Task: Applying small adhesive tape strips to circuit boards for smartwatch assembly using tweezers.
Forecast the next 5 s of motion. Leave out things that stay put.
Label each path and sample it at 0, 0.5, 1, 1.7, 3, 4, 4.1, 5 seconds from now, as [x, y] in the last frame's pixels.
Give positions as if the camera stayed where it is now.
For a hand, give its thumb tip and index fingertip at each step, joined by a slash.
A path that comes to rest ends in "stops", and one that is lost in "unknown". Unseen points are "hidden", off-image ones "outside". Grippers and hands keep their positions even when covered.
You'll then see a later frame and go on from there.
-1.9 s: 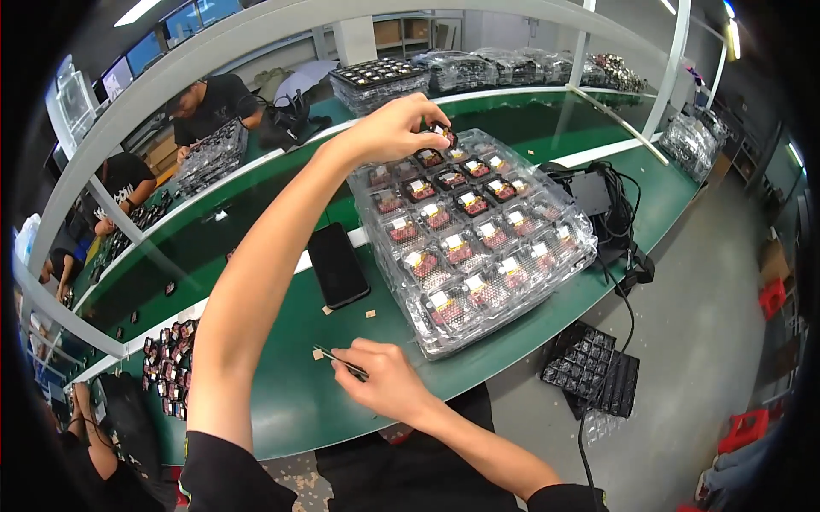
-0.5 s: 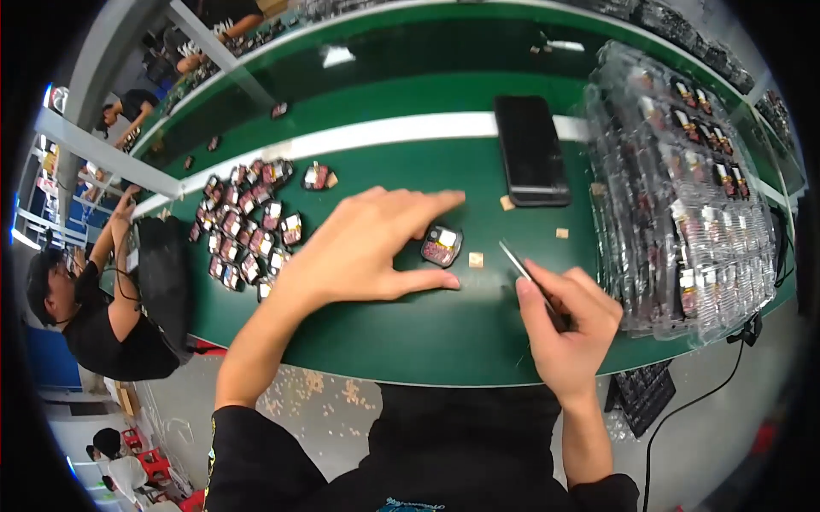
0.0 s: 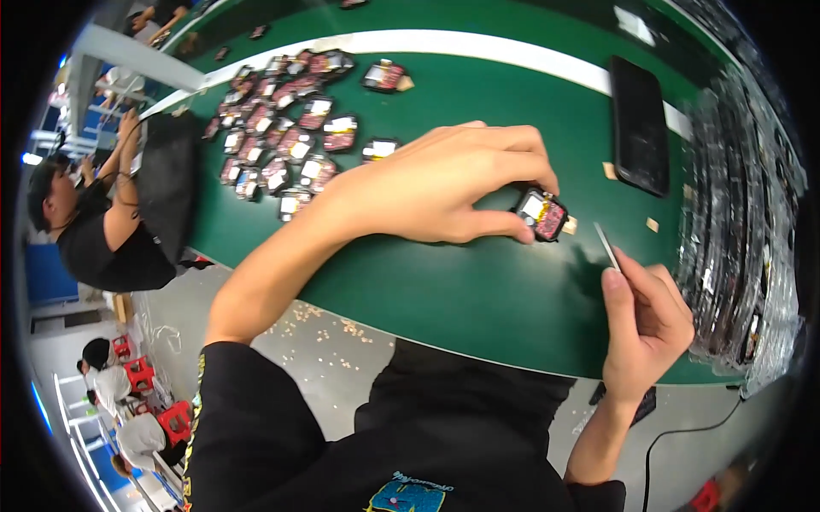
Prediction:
metal tweezers: [611, 255] [586, 275] [587, 275] [584, 282] [578, 283] [580, 285] [589, 283] [593, 268]
black smartwatch case with red circuit board: [541, 214] [542, 243] [542, 241] [532, 246] [533, 249] [528, 250] [527, 248] [778, 213]
left hand: [523, 233]/[553, 190] [512, 269]/[556, 222] [506, 268]/[543, 215] [499, 275]/[544, 223] [501, 279]/[540, 230] [492, 275]/[538, 232] [489, 271]/[539, 227] [764, 235]/[780, 191]
right hand: [609, 273]/[618, 248] [582, 275]/[586, 259] [584, 277]/[590, 249] [577, 280]/[577, 259] [577, 282]/[574, 258] [578, 286]/[578, 263] [584, 284]/[586, 260] [584, 261]/[592, 238]

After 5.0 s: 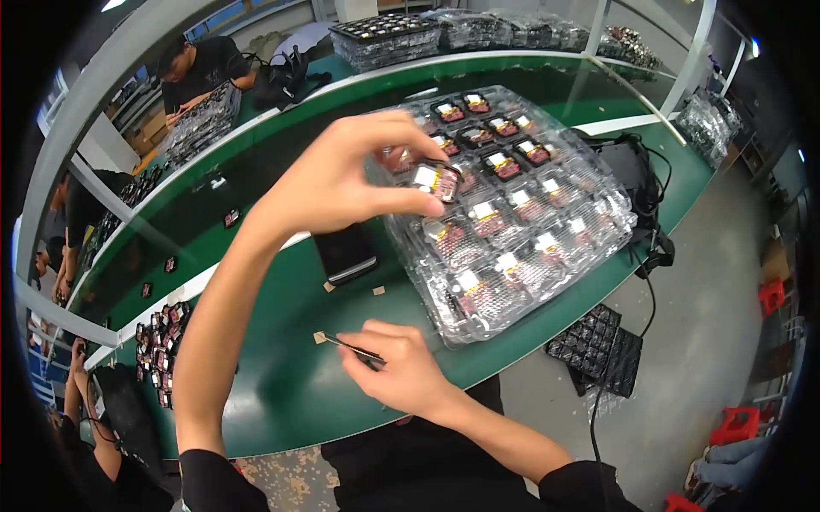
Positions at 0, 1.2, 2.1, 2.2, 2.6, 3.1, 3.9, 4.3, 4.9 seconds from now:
metal tweezers: [355, 349] [360, 349] [360, 355] [359, 354] [361, 353] [356, 352] [360, 357] [360, 360] [363, 365]
black smartwatch case with red circuit board: [437, 182] [466, 177] stops
black smartwatch case with red circuit board: hidden [289, 311] [329, 358] [329, 357] [329, 355] [328, 355] [322, 362] stops
left hand: [428, 218]/[431, 164] [298, 341]/[288, 281] [325, 384]/[325, 340] [325, 385]/[325, 339] [326, 383]/[318, 339] [324, 384]/[317, 340] [314, 393]/[317, 345] [317, 393]/[319, 348] [319, 393]/[319, 353]
right hand: [344, 351]/[339, 335] [354, 349]/[346, 334] [359, 355]/[349, 346] [360, 354]/[349, 345] [367, 356]/[348, 340] [369, 355]/[344, 341] [363, 361]/[349, 349] stops

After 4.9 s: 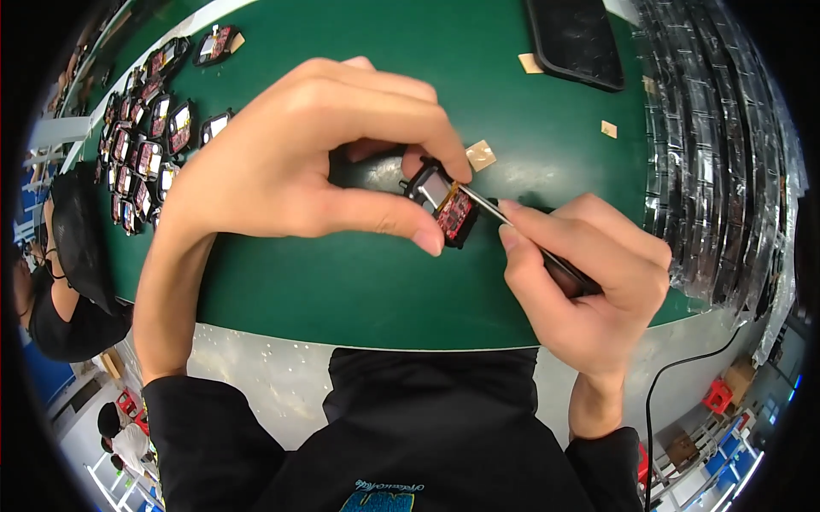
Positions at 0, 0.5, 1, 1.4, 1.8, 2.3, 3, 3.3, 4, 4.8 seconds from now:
metal tweezers: [525, 238] [556, 216] [523, 232] [548, 222] [509, 208] [515, 194] [518, 208] [522, 207] [531, 206] [553, 166]
black smartwatch case with red circuit board: [442, 202] [440, 203] [442, 198] [438, 163] hidden hidden hidden hidden hidden hidden
black smartwatch case with red circuit board: hidden hidden hidden hidden hidden hidden outside outside [267, 5] [267, 5]
black smartwatch case with red circuit board: hidden hidden hidden hidden hidden hidden hidden hidden [153, 34] [443, 140]
left hand: [415, 257]/[452, 177] [415, 252]/[469, 173] [424, 243]/[470, 166] [421, 211]/[451, 130] unknown
right hand: [521, 234]/[514, 206] [536, 215]/[546, 183] [510, 227]/[509, 202] [536, 215]/[540, 193] [507, 208]/[510, 173] [505, 193]/[503, 175] [509, 211]/[511, 181] [511, 208]/[515, 179] [517, 205]/[523, 178] [558, 181]/[555, 161]

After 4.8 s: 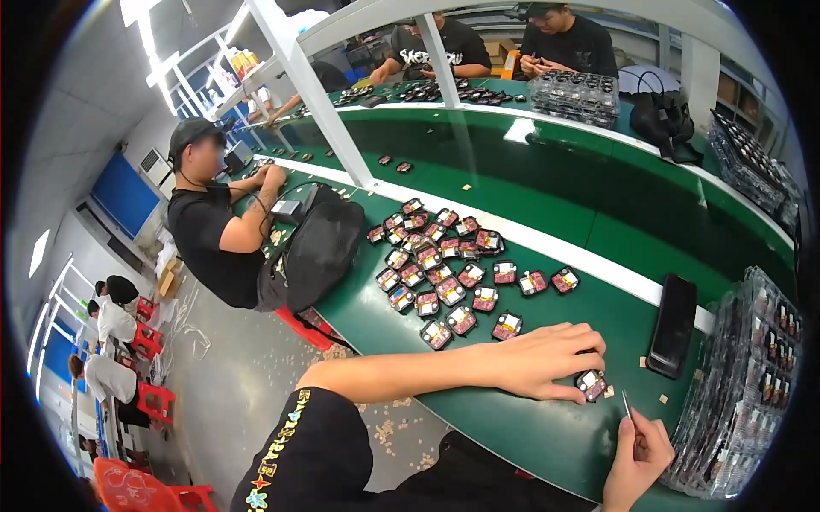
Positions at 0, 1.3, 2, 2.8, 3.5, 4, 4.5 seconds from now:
metal tweezers: [629, 413] [608, 427] [604, 422] [603, 421] [604, 432] stops
black smartwatch case with red circuit board: [591, 384] [584, 405] stops
left hand: [578, 400]/[602, 368] [558, 424]/[589, 389] stops
right hand: [628, 421]/[631, 411] [604, 428]/[610, 414] [603, 429]/[609, 409] [602, 429]/[609, 409] [599, 434]/[604, 418] [599, 432]/[604, 418] [604, 434]/[612, 416]

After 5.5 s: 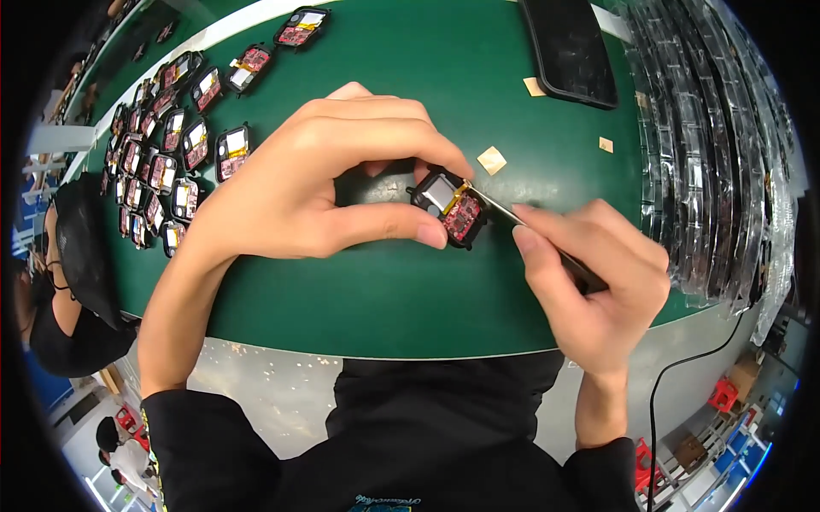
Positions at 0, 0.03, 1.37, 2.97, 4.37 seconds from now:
metal tweezers: [530, 233] [531, 233] [537, 245] [526, 248] [555, 225]
black smartwatch case with red circuit board: [450, 207] [448, 208] [451, 222] [439, 224] [435, 190]
left hand: [423, 251]/[458, 177] [420, 252]/[455, 177] [422, 279]/[450, 185] [425, 272]/[431, 193] [422, 231]/[447, 157]
right hand: [528, 234]/[525, 209] [529, 234]/[527, 209] [528, 243]/[523, 217] [520, 249]/[509, 222] [546, 224]/[556, 192]

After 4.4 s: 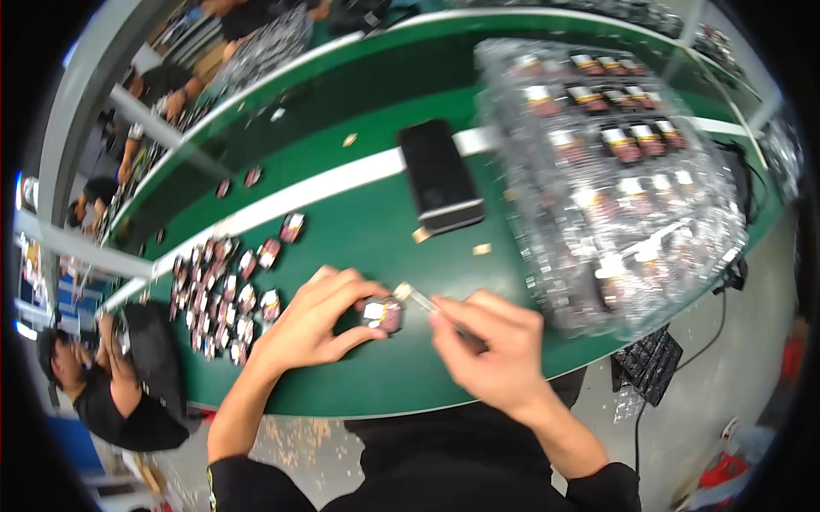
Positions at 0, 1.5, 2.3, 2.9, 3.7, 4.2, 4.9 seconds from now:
metal tweezers: [442, 317] [434, 320] [437, 319] [460, 330] [450, 332] [441, 332] [435, 333]
black smartwatch case with red circuit board: hidden [268, 165] [268, 224] stops
black smartwatch case with red circuit board: hidden hidden [248, 175] [378, 309] [391, 332] stops
left hand: [380, 340]/[382, 293] [279, 176]/[265, 157] [264, 178]/[249, 168] [365, 335]/[386, 278] [386, 364]/[388, 306] [384, 369]/[385, 310] [386, 368]/[378, 307]
right hand: [438, 319]/[434, 298] [425, 323]/[423, 304] [429, 323]/[426, 304] [451, 333]/[449, 314] [444, 334]/[439, 321] [438, 334]/[429, 322] [441, 335]/[423, 316]

